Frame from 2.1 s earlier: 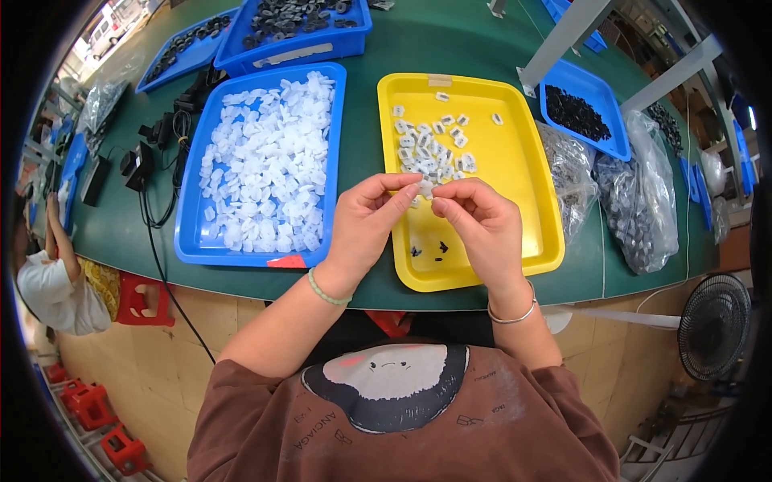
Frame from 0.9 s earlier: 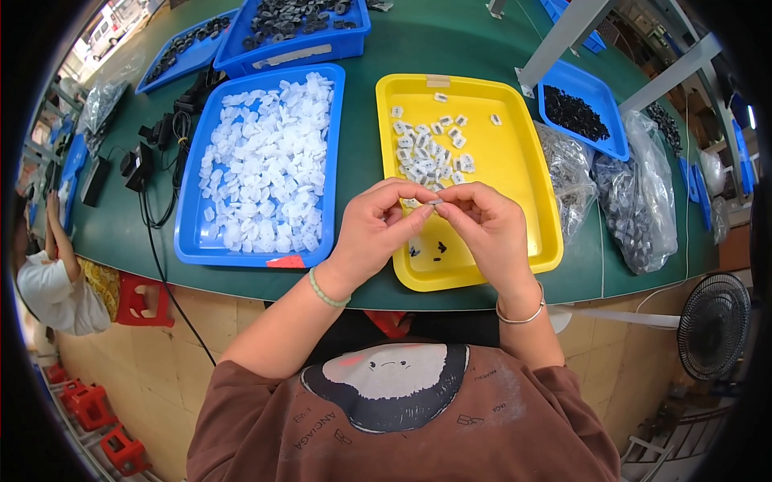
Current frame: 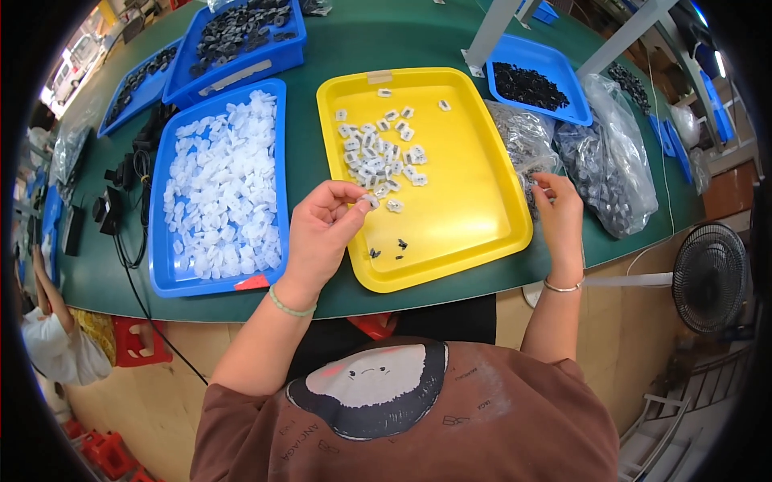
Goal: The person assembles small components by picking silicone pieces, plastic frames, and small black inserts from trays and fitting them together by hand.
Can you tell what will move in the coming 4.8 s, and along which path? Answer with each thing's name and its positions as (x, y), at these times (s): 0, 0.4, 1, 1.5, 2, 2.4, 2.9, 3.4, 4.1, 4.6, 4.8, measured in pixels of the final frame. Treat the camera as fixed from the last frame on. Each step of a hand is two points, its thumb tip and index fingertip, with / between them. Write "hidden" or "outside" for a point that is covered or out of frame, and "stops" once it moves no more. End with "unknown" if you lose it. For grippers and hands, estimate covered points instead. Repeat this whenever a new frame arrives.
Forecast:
white silicone piece: hidden hidden hidden hidden hidden hidden hidden (331, 193) (354, 188) (371, 189) (373, 190)
left hand: (365, 204)/(363, 196) (362, 201)/(360, 191) (361, 199)/(360, 186) (360, 196)/(358, 184) (369, 203)/(368, 189) (366, 198)/(373, 188) (366, 198)/(376, 192) (337, 192)/(333, 155) (354, 192)/(359, 164) (361, 201)/(364, 181) (362, 201)/(366, 181)
right hand: (540, 187)/(541, 179) (541, 179)/(540, 176) (402, 194)/(398, 196) (390, 201)/(385, 190) (388, 202)/(397, 198) (392, 197)/(403, 191) (387, 198)/(389, 192) (418, 237)/(416, 230) (410, 225)/(404, 215) (398, 205)/(389, 197) (403, 201)/(393, 192)

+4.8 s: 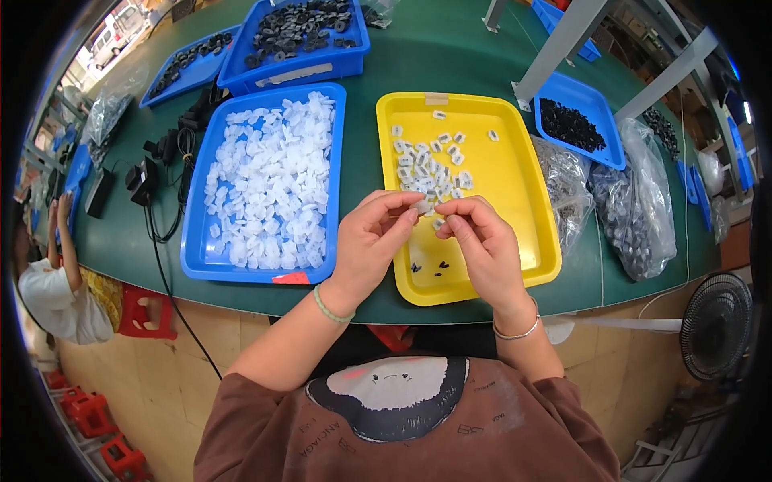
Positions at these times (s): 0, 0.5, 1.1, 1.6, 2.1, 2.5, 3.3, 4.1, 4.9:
white silicone piece: (423, 207) (426, 210) (428, 214) (428, 217) (430, 226) (410, 211) (412, 206) (417, 206) (427, 210)
left hand: (412, 216)/(417, 198) (418, 221)/(424, 203) (421, 224)/(425, 209) (420, 223)/(425, 212) (423, 235)/(427, 221) (409, 222)/(413, 207) (408, 213)/(408, 197) (413, 214)/(413, 200) (412, 215)/(420, 196)
right hand: (451, 221)/(442, 212) (438, 218)/(438, 210) (437, 215)/(441, 211) (435, 224)/(441, 218) (438, 237)/(449, 228) (526, 219)/(529, 214) (564, 214)/(562, 209) (433, 215)/(442, 209) (439, 211)/(445, 206)

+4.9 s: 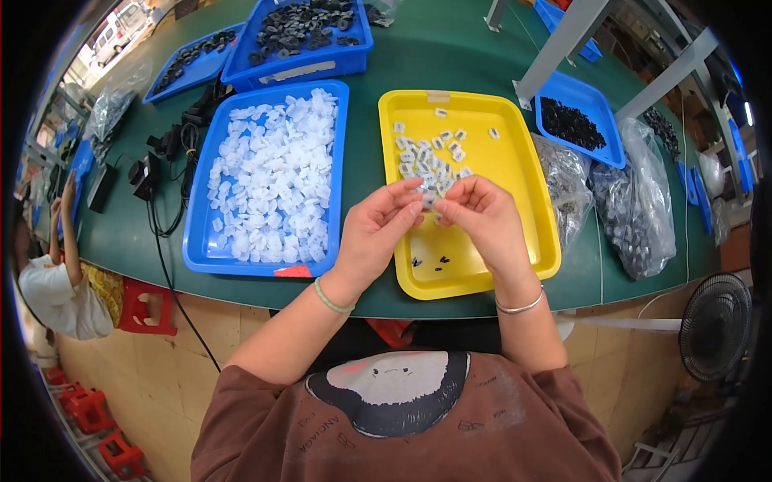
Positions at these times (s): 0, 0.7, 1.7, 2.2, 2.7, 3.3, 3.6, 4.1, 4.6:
handful of white silicone pieces: hidden hidden (290, 163) (236, 148) (223, 152) (377, 203) (395, 211) (393, 199) (397, 205)
left hand: (414, 207)/(422, 189) (425, 253)/(424, 250) (295, 183)/(292, 152) (232, 126)/(241, 122) (225, 122)/(239, 117) (364, 169)/(385, 170) (404, 178)/(419, 171) (407, 190)/(417, 183) (416, 203)/(423, 189)
right hand: (440, 203)/(446, 199) (445, 260)/(447, 252) (464, 248)/(467, 240) (458, 247)/(460, 237) (450, 249)/(454, 246) (451, 250)/(453, 243) (461, 243)/(463, 238) (451, 225)/(443, 222) (439, 212)/(440, 206)

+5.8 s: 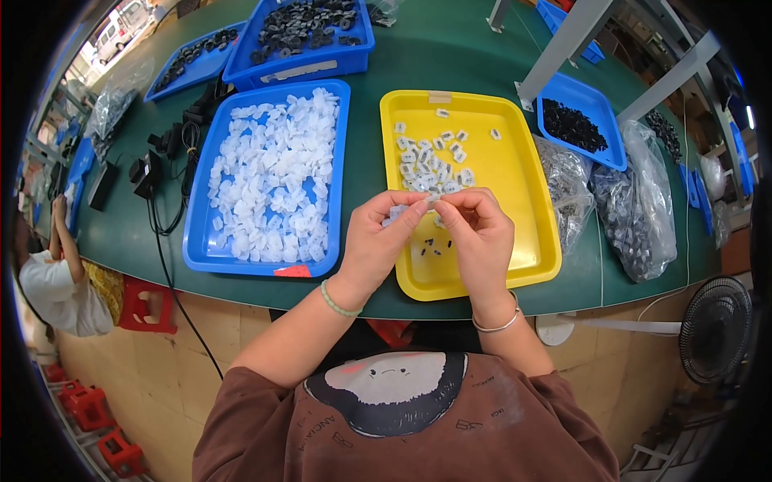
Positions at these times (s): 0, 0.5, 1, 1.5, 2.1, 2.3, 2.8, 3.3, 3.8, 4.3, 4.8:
white silicone piece: (432, 201) (432, 201) (436, 205) (439, 214) (413, 194) (423, 200) (424, 200) (422, 193) (427, 201) (428, 198) hidden
left hand: (420, 209)/(425, 204) (420, 209)/(425, 205) (429, 213)/(432, 207) (429, 224)/(433, 212) (412, 204)/(415, 194) (416, 206)/(418, 197) (421, 209)/(425, 198) (416, 200)/(420, 188) (421, 209)/(426, 198) (417, 203)/(428, 194) (413, 199)/(421, 184)
right hand: (441, 207)/(445, 203) (440, 209)/(445, 205) (445, 212)/(445, 205) (445, 222)/(453, 219) (565, 215)/(567, 210) (562, 212)/(564, 209) (574, 216)/(573, 213) (439, 211)/(440, 205) (439, 210)/(446, 199) (437, 205)/(443, 195) (444, 196)/(446, 187)

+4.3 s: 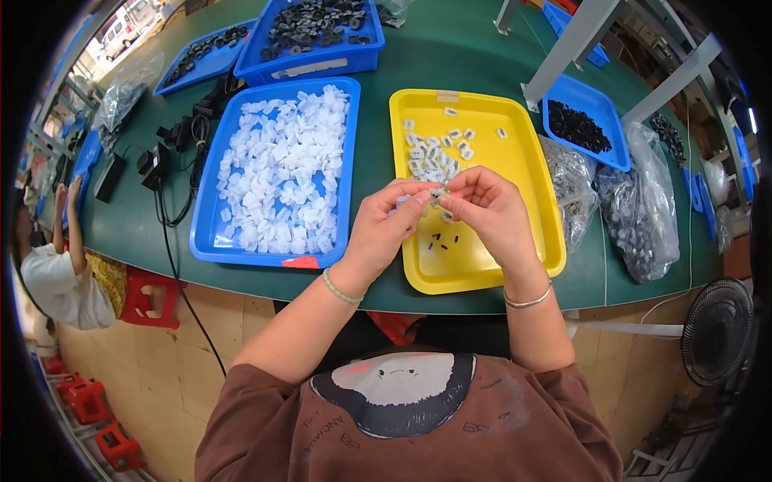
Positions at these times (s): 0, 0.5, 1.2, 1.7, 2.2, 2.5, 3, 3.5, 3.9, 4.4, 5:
handful of white silicone pieces: (402, 201) (399, 198) (404, 212) (405, 211) (405, 209) (407, 209) (408, 213) (413, 216) (392, 200) (398, 202) (398, 202)
white silicone piece: hidden hidden (410, 191) (420, 189) (437, 193) (437, 195) (444, 201) (445, 206) (423, 189) stops
small black insert: (456, 239) (456, 239) (457, 223) (458, 212) hidden hidden hidden hidden hidden hidden hidden
left hand: (426, 197)/(437, 189) (422, 193)/(430, 179) (401, 184)/(419, 171) (419, 195)/(427, 179) (431, 208)/(433, 189) (432, 206)/(435, 188) (436, 213)/(434, 204) (439, 215)/(437, 207) (415, 195)/(415, 186) (422, 201)/(421, 190) (425, 199)/(423, 191)
right hand: (446, 199)/(452, 190) (452, 191)/(454, 183) (463, 241)/(464, 237) (473, 227)/(470, 218) (447, 201)/(449, 196) (448, 197)/(452, 192) (452, 204)/(453, 196) (448, 216)/(454, 207) (572, 218)/(574, 210) (572, 214)/(574, 209) (479, 196)/(472, 183)

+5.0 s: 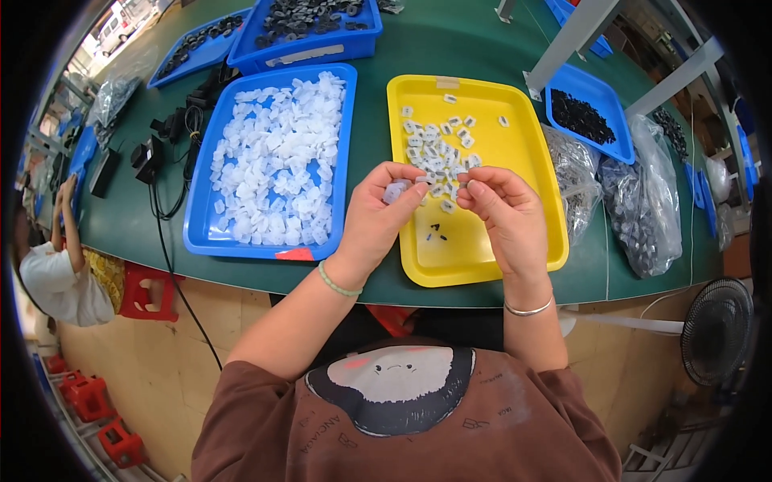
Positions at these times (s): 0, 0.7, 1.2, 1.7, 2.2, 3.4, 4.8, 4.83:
handful of white silicone pieces: (394, 192) (401, 202) (404, 207) (400, 200) (403, 204) (402, 203) (403, 217) (403, 217)
white silicone piece: (423, 180) (438, 190) (440, 199) (432, 192) (441, 195) (443, 191) hidden hidden
left hand: (423, 188)/(420, 180) (431, 198)/(428, 188) (434, 205)/(431, 194) (431, 203)/(428, 192) (432, 205)/(430, 193) (430, 199)/(433, 193) (409, 178)/(427, 164) (408, 177)/(426, 164)
right hand: (479, 185)/(472, 172) (457, 190)/(458, 181) (459, 197)/(458, 183) (461, 208)/(462, 194) (457, 198)/(458, 189) (450, 198)/(455, 188) (449, 238)/(452, 236) (449, 237)/(451, 236)

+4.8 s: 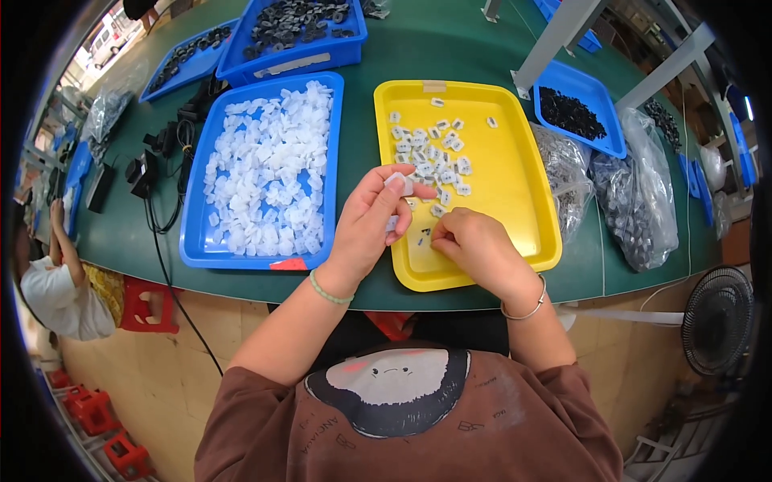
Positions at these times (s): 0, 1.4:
white silicone piece: (398, 183) (428, 200)
left hand: (397, 183)/(415, 170) (417, 202)/(435, 189)
right hand: (441, 241)/(443, 239) (442, 206)/(440, 202)

